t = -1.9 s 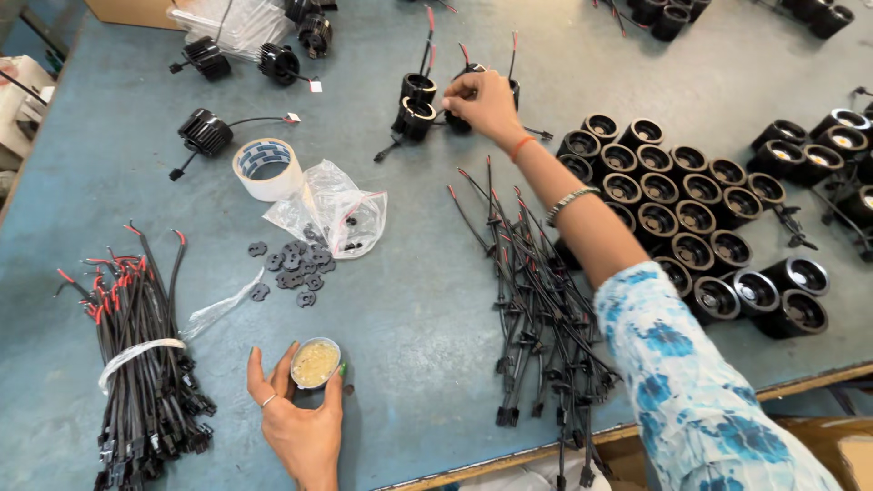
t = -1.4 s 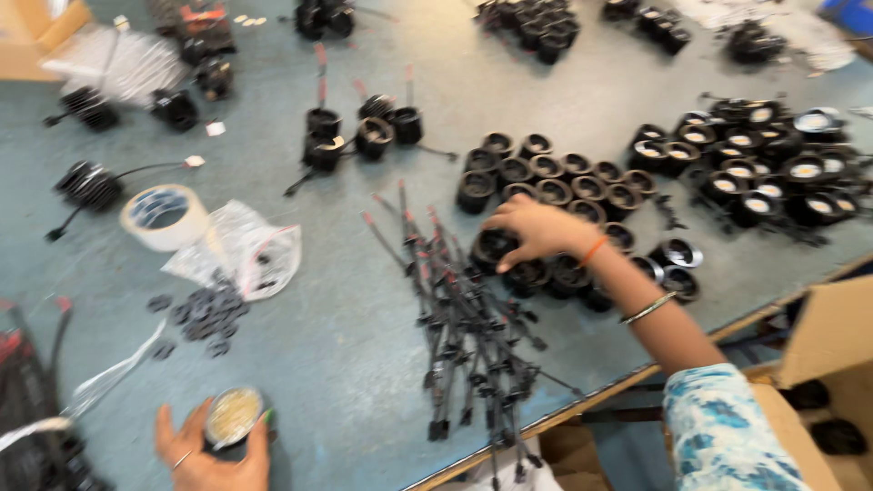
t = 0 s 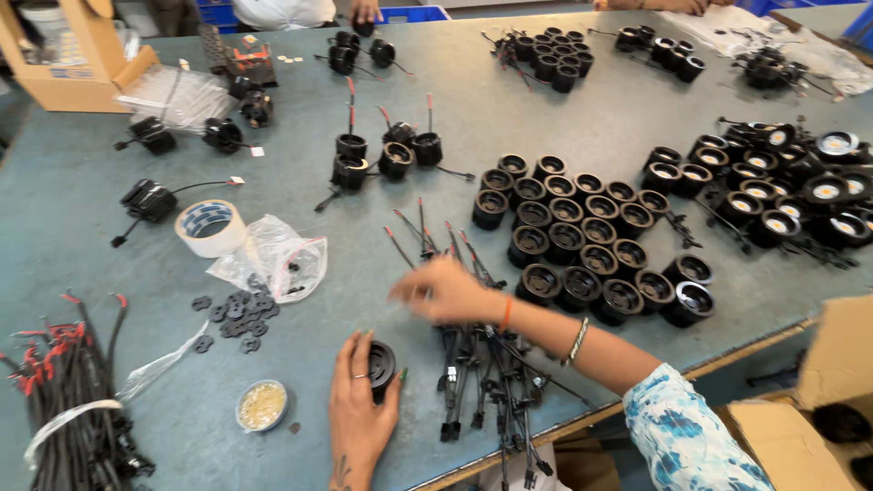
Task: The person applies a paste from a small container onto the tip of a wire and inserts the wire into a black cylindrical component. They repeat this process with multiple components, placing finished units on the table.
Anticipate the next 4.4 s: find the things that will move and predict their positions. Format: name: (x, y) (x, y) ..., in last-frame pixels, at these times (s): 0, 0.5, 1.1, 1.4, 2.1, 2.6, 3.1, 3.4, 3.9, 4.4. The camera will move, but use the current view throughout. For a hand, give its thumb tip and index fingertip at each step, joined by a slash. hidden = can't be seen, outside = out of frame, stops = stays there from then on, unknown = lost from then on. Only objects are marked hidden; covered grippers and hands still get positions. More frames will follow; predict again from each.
black finned cylindrical housing: (375, 368) (362, 369) (346, 385) (350, 391) (361, 394) (357, 389) (351, 386) (359, 388) (374, 386) (359, 382)
black wire with red tip and connector: hidden (432, 216) (380, 361) (386, 380) (383, 383) (385, 377) (400, 377) (398, 378) (399, 382) (407, 371)
left hand: (400, 373)/(363, 328) (388, 365)/(336, 333) (309, 375)/(346, 354) (314, 380)/(345, 358) (332, 383)/(353, 361) (323, 381)/(347, 358) (330, 383)/(320, 353) (380, 393)/(301, 350) (403, 384)/(342, 361) (379, 387)/(305, 353)
right hand: (408, 301)/(397, 296) (408, 190)/(412, 196) (394, 364)/(382, 353) (389, 387)/(387, 372) (381, 397)/(369, 383) (383, 386)/(379, 368) (386, 383)/(383, 371) (396, 383)/(397, 376) (407, 387)/(398, 374) (395, 372)/(389, 369)

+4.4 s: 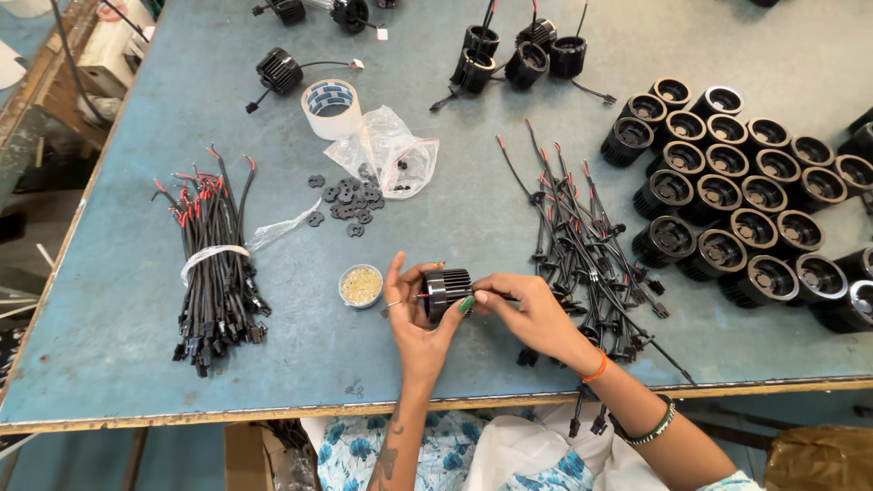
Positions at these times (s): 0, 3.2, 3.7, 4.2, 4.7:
black finned cylindrical housing: (446, 293) (438, 295) (432, 296) (411, 295) (418, 299)
black wire with red tip and connector: (494, 296) (493, 301) (488, 293) (459, 298) (467, 296)
left hand: (466, 303)/(404, 253) (469, 303)/(431, 266) (443, 305)/(417, 267) (378, 299)/(419, 270) (412, 315)/(410, 268)

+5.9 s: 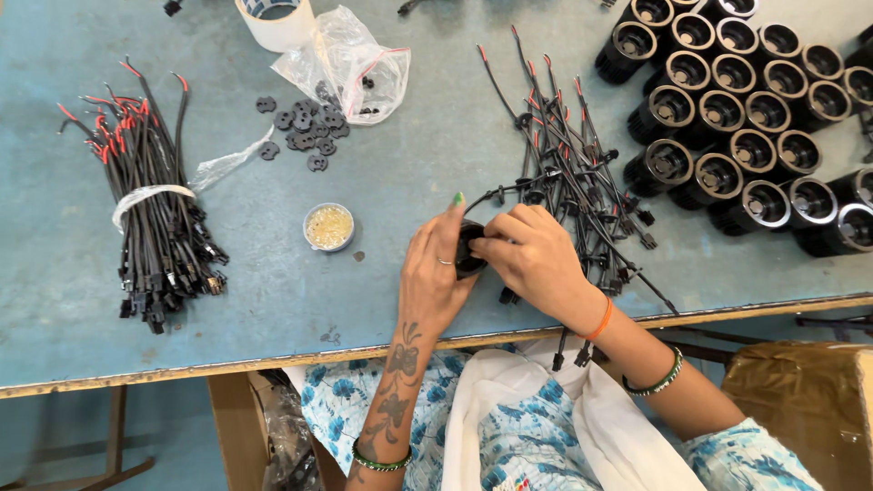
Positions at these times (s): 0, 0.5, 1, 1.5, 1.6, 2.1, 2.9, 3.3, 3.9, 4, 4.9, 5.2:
black finned cylindrical housing: (467, 248) (468, 244) (456, 241) (448, 238) (451, 239) (467, 246) (452, 235) (452, 235) (452, 235) (452, 235) (452, 235) (454, 221)
black wire with red tip and connector: (488, 196) (485, 200) (471, 242) (475, 217) (476, 214) (476, 205) (472, 199) (434, 208) (389, 204) (391, 206) (391, 210) (380, 216)
left hand: (477, 261)/(456, 201) (479, 258)/(465, 211) (470, 245)/(447, 206) (481, 242)/(440, 195) (474, 253)/(447, 202) (496, 250)/(469, 195) (480, 245)/(458, 189) (410, 207)/(405, 201) (361, 226)/(269, 193) (362, 223)/(285, 188) (355, 231)/(298, 211) (359, 234)/(319, 213)
right hand: (485, 257)/(477, 248) (490, 248)/(484, 243) (503, 249)/(502, 242) (471, 236)/(467, 220) (472, 232)/(465, 223) (492, 232)/(479, 223) (474, 196)/(467, 180) (433, 211)/(427, 203) (378, 212)/(374, 202) (378, 214)/(376, 204) (389, 215)/(384, 207) (384, 222)/(378, 213)

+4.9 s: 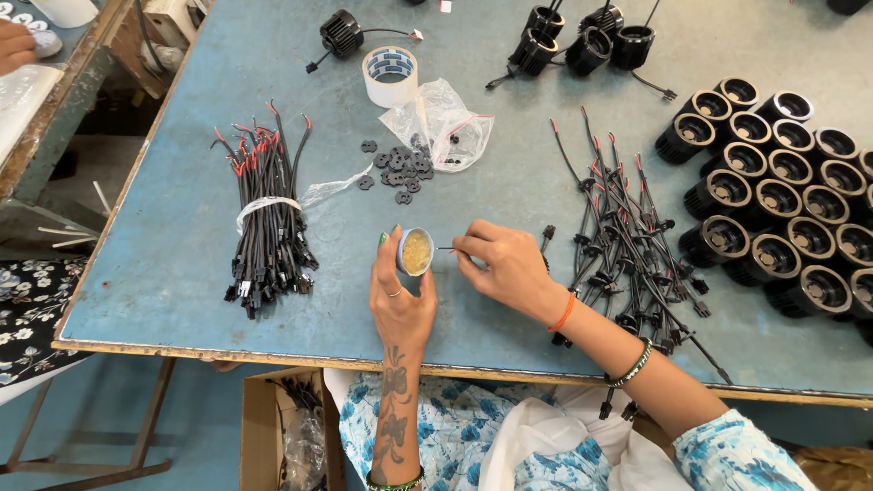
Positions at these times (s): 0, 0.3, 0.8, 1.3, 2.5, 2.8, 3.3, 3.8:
small round container of yellow paste: (415, 252) (422, 254) (410, 250) (407, 255) (396, 255) (396, 255) (401, 249) (401, 249)
black finned cylindrical housing: (532, 265) (530, 262) (516, 221) (505, 189) (634, 74) stops
black wire with red tip and connector: (461, 250) (449, 254) (479, 242) (519, 175) (655, 41) stops
black finned cylindrical housing: (685, 138) (685, 138) (685, 138) (685, 138) (685, 138) (688, 140) (704, 120) (533, 273)
left hand: (425, 265)/(387, 238) (427, 268)/(404, 242) (424, 261)/(377, 236) (420, 267)/(354, 231) (408, 272)/(347, 236) (408, 268)/(346, 230) (415, 263)/(343, 225) (535, 288)/(515, 223)
right hand: (460, 254)/(456, 246) (452, 260)/(449, 251) (467, 242)/(464, 236) (538, 145)/(537, 139) (655, 72)/(684, 49) (649, 179)/(656, 129) (666, 147)/(689, 96) (531, 275)/(513, 233)

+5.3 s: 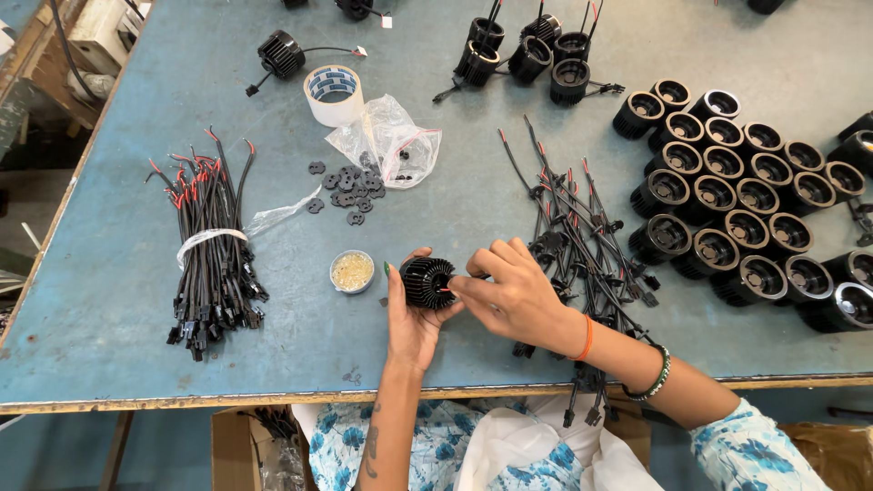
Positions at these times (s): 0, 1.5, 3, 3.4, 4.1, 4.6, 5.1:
black wire with red tip and connector: (454, 288) (455, 285) (461, 283) (459, 280) (486, 283) (534, 269) (517, 272)
left hand: (388, 269)/(427, 252) (390, 274)/(424, 253) (408, 280)/(410, 240) (406, 282)/(402, 241) (433, 284)/(423, 252) (398, 290)/(420, 257) (407, 293)/(411, 256)

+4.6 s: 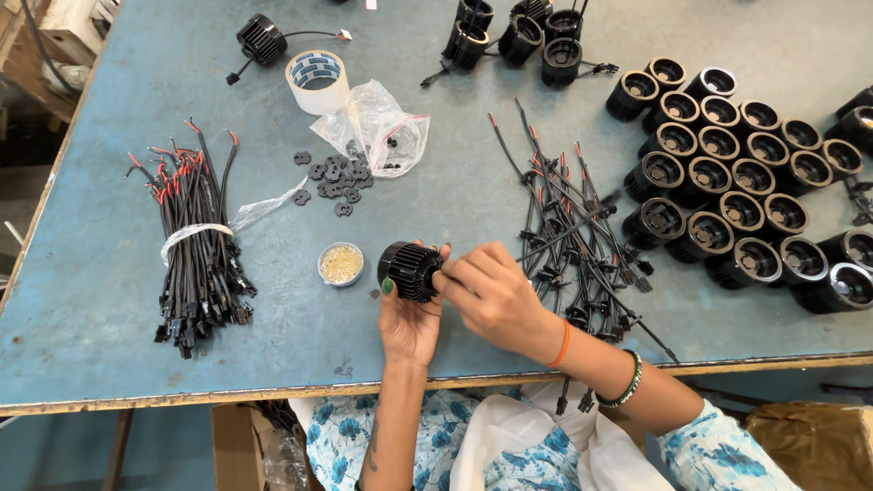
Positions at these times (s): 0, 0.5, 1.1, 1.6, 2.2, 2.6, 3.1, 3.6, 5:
black finned cylindrical housing: (411, 271) (406, 270) (441, 271) (461, 274) (454, 275) (462, 279) (462, 285) (452, 277) (472, 289)
black wire with red tip and connector: (525, 256) (508, 260) (487, 262) (466, 278) (467, 276) (466, 282) (466, 288) (495, 281) (469, 267)
left hand: (389, 281)/(412, 246) (398, 283)/(403, 246) (476, 280)/(418, 244) (480, 285)/(437, 245) (477, 281)/(438, 253) (469, 287)/(446, 261) (475, 285)/(449, 260) (470, 280)/(434, 252) (458, 252)/(458, 246)
right hand: (456, 299)/(437, 280) (450, 283)/(434, 272) (491, 259)/(478, 237) (477, 289)/(462, 277) (478, 279)/(475, 264) (474, 289)/(469, 281) (484, 292)/(477, 289) (529, 280)/(537, 272) (473, 269)/(468, 259)

